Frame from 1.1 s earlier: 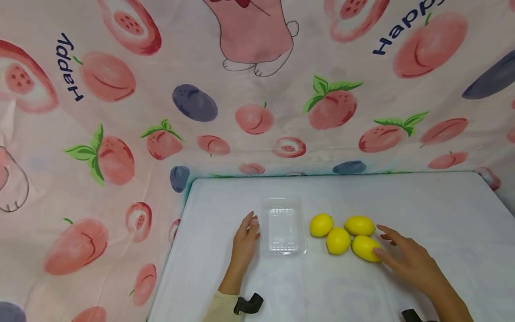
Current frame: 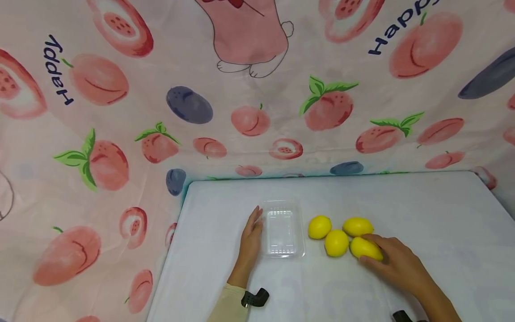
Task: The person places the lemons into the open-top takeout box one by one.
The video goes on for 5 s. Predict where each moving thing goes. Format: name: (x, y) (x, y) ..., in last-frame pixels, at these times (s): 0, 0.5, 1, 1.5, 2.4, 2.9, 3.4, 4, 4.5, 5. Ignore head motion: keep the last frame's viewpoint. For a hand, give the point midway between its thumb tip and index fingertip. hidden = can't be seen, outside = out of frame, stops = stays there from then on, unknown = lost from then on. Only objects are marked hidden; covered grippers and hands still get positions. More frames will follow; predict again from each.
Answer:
yellow lemon: (366, 250) (369, 245) (349, 230) (328, 220) (287, 209) (280, 211) stops
right hand: (361, 248) (363, 242) (344, 227) (323, 217) (284, 208) (276, 210) (272, 211) (274, 212) (273, 212) (277, 210)

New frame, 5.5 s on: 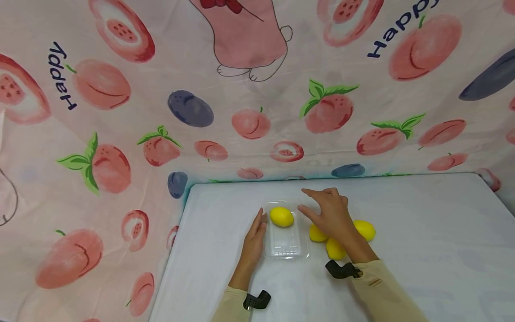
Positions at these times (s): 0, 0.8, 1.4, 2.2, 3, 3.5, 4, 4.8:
yellow lemon: (364, 231) (364, 231) (360, 234) (360, 234) (362, 228) (353, 222) (342, 219) (323, 215)
right hand: (301, 199) (356, 209) (357, 228) (356, 232) (359, 226) (350, 219) (339, 217) (321, 212)

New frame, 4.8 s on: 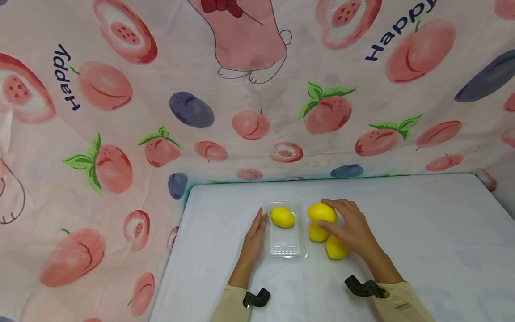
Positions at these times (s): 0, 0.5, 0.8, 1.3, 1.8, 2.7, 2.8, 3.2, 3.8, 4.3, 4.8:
yellow lemon: (322, 215) (305, 217) (293, 220) (282, 227) (280, 230) (282, 234) stops
right hand: (320, 212) (303, 214) (292, 217) (281, 224) (280, 226) (280, 231) (281, 231) (294, 223) (321, 225) (322, 227) (323, 221)

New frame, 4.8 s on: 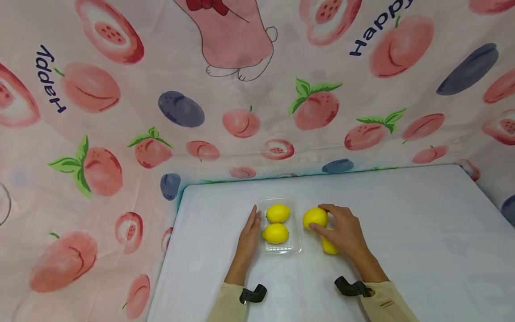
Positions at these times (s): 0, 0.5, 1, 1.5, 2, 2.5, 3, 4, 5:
yellow lemon: (315, 220) (305, 222) (295, 227) (290, 231) (288, 235) stops
right hand: (316, 216) (306, 219) (294, 226) (287, 231) (285, 235) (285, 232) (286, 229) (282, 234) (283, 234)

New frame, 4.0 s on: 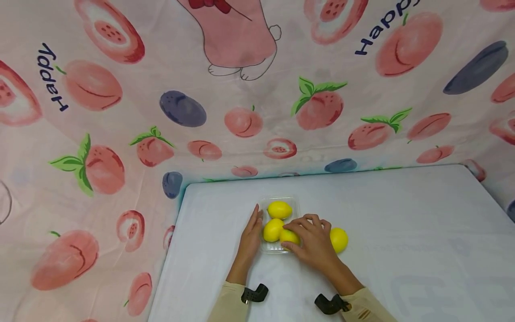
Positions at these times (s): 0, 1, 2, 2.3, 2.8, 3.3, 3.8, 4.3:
yellow lemon: (338, 241) (338, 241) (338, 241) (338, 241) (338, 242) (336, 245) (333, 239) (327, 226)
right hand: (284, 235) (285, 236) (333, 222) (338, 225) (335, 231) (330, 233) (327, 229) (321, 217)

